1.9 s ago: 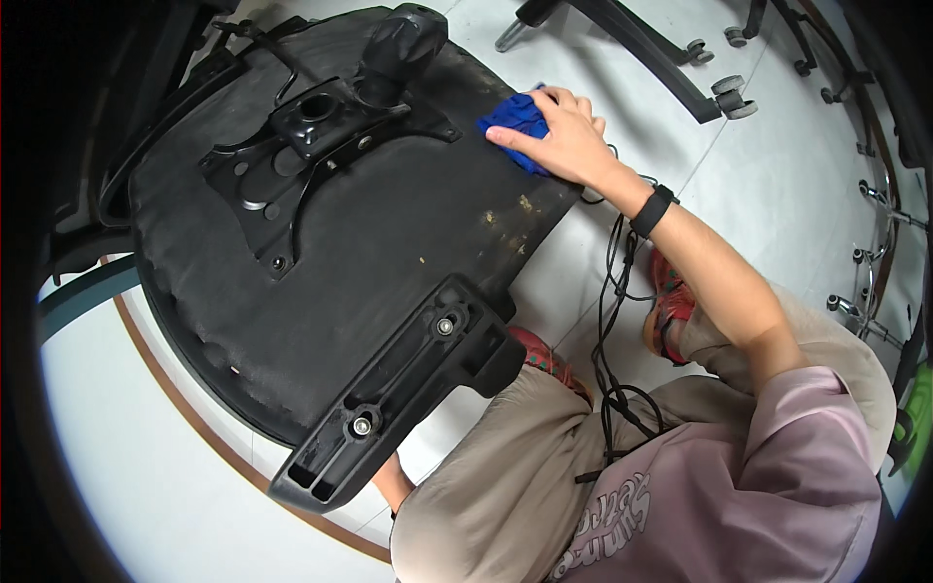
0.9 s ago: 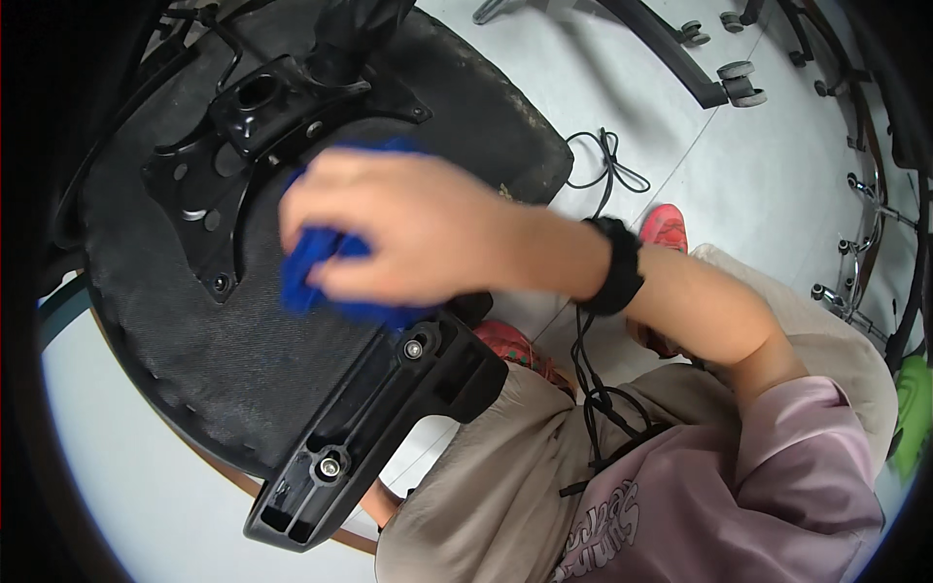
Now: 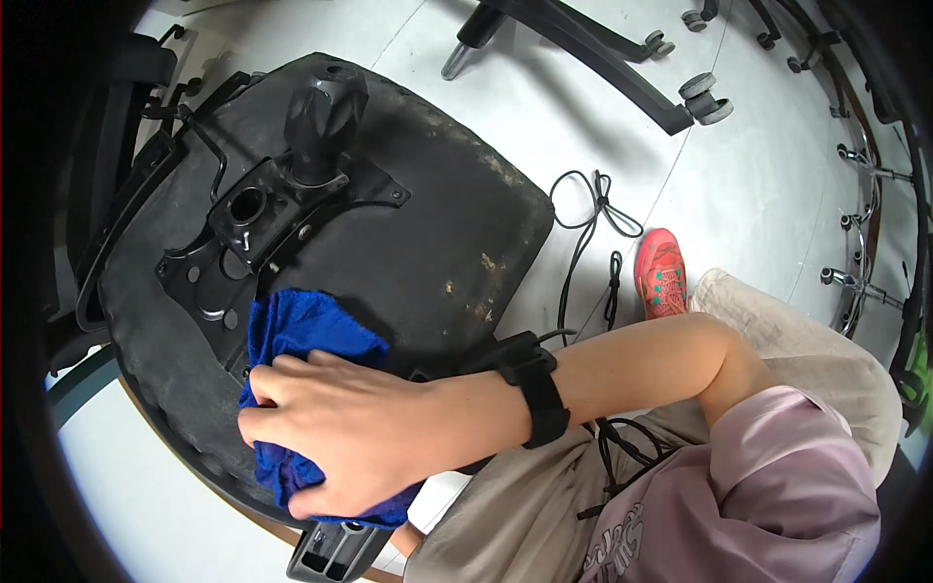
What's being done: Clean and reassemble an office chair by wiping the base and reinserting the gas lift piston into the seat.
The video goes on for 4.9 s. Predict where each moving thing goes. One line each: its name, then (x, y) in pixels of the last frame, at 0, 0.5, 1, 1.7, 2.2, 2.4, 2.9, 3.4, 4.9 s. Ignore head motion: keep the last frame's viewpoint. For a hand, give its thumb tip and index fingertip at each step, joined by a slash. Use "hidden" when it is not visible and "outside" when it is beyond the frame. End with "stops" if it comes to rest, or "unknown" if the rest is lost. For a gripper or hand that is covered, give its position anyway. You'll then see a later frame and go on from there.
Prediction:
blue cleaning cloth: (313, 372) (343, 298) (507, 130) (429, 171) (329, 88) (313, 87) (440, 156) (606, 201) (433, 317)
black office chair seat with armrests: (321, 270) (317, 279) (313, 278) (282, 285) (296, 278) (291, 273) (290, 281) (255, 343) (314, 271)
left hand: (341, 488)/(304, 459) (335, 491)/(297, 458) (331, 519)/(291, 476) (339, 548)/(302, 549) (370, 576)/(320, 568) (368, 574)/(320, 570) outside/(282, 515) (453, 527)/(309, 459) (411, 486)/(322, 445)
right hand: (306, 492)/(270, 441) (356, 331)/(340, 289) (473, 110)/(483, 95) (412, 149)/(413, 123) (312, 72)/(316, 53) (299, 73)/(304, 53) (408, 131)/(396, 105) (559, 214)/(548, 165) (417, 311)/(419, 265)

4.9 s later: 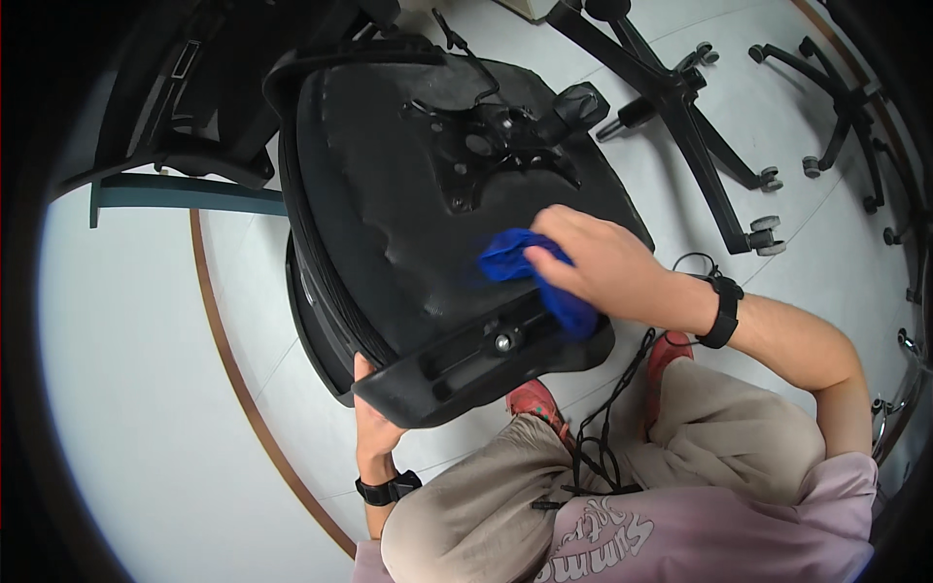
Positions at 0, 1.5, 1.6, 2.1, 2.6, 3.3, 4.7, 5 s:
blue cleaning cloth: (539, 274) (551, 342) (549, 343) (482, 418) (552, 404) (424, 228) (481, 131) (486, 135)
black office chair seat with armrests: (459, 219) (447, 227) (447, 224) (417, 273) (411, 286) (350, 328) (411, 303) (410, 302)
left hand: (430, 406)/(378, 342) (262, 452)/(268, 407) (323, 435)/(287, 407) (292, 427)/(277, 415) (287, 428)/(269, 415) (298, 422)/(267, 416) (287, 444)/(268, 429) (284, 447)/(268, 434)
right hand: (534, 264)/(547, 240) (511, 394)/(520, 373) (508, 393)/(515, 373) (455, 451)/(452, 429) (527, 400)/(516, 378) (409, 217)/(417, 202) (457, 28)/(450, 62) (470, 99)/(487, 92)

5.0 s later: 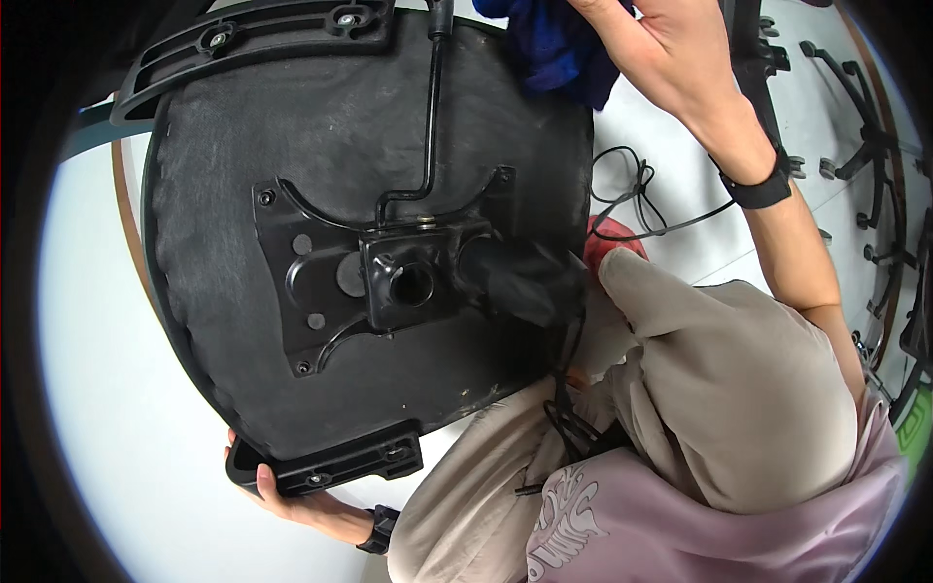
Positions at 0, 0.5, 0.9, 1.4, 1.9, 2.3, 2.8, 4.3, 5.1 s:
blue cleaning cloth: (561, 47) (473, 209) (485, 203) (435, 289) (451, 275) (511, 195) (572, 224) (575, 219) (523, 206)
right hand: outside (451, 278)/(470, 241) (504, 232)/(535, 220) (518, 349)/(508, 324) (485, 293)/(487, 294) (533, 223)/(502, 218) (564, 379)/(497, 338) (555, 333)/(558, 305) (558, 202)/(513, 185)

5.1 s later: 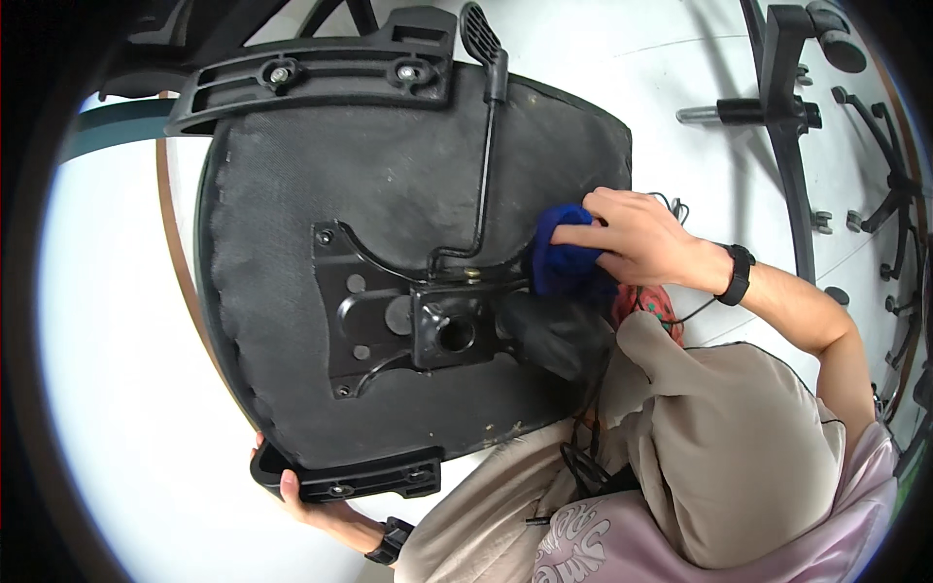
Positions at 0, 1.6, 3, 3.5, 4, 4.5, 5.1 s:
blue cleaning cloth: (566, 255) (449, 164) (558, 176) (581, 107) outside (260, 67) (265, 46)
black office chair seat with armrests: (408, 270) (407, 284) (416, 270) (401, 260) (375, 268) (339, 336) (350, 323)
left hand: (282, 473)/(256, 442) (288, 475)/(259, 442) (286, 464)/(266, 443) (291, 461)/(278, 450) (297, 455)/(282, 449) (298, 447)/(277, 449) (302, 447)/(268, 443)
right hand: (599, 253)/(559, 235) (468, 253)/(399, 222) (548, 263)/(493, 238) (604, 93)/(573, 92) outside (187, 92)/(230, 60) (243, 57)/(271, 44)

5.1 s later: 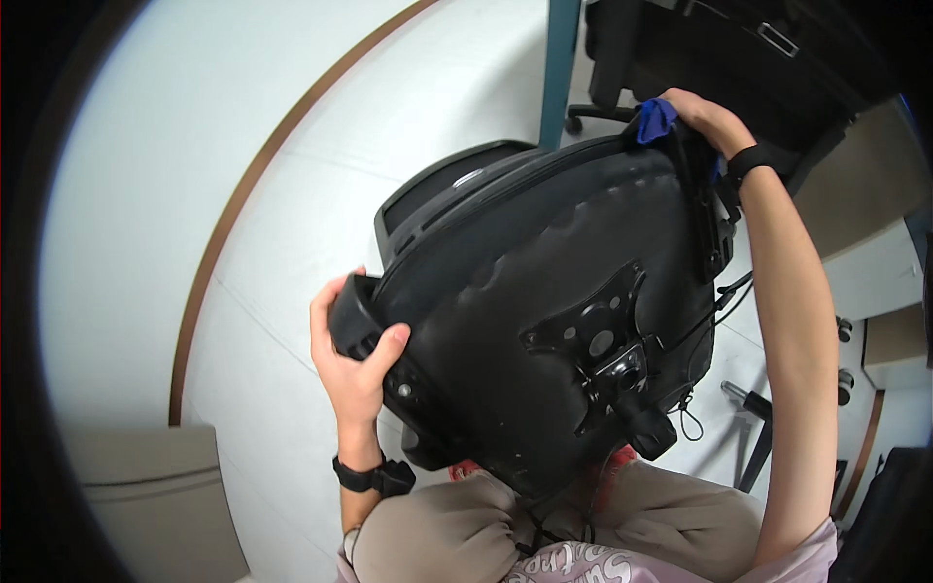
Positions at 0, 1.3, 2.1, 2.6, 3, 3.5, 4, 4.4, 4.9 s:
blue cleaning cloth: (656, 122) (794, 186) (743, 232) (688, 209) (688, 227) (697, 228) (699, 234) stops
black office chair seat with armrests: (547, 306) (571, 314) (562, 316) (562, 316) (567, 316) (573, 308) stops
left hand: (404, 326)/(349, 280) (366, 318)/(335, 282) (361, 318)/(333, 281) (366, 319)/(334, 280) (370, 319)/(336, 283) (377, 324)/(338, 284) stops
right hand: (649, 110)/(654, 123) (863, 109)/(868, 110) (739, 143)/(734, 134) (681, 149)/(671, 123) (678, 151)/(676, 134) (683, 161)/(687, 156) (681, 158)/(690, 143) (698, 186)/(684, 147) (700, 222)/(696, 186)

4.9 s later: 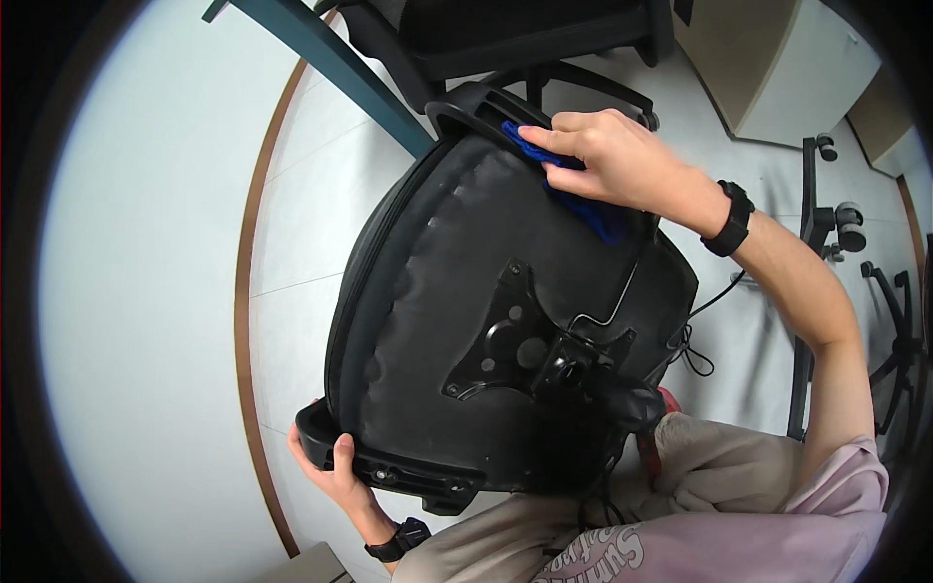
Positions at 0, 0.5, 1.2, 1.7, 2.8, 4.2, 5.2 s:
blue cleaning cloth: (569, 175) (596, 157) (575, 182) (594, 182) (574, 151) (590, 148) (600, 150)
right hand: (556, 169)/(529, 136) (587, 132)/(573, 102) (585, 187)/(561, 164) (601, 206)/(615, 195) (579, 163)/(562, 138) (573, 140)/(564, 130) (610, 170)/(578, 154)

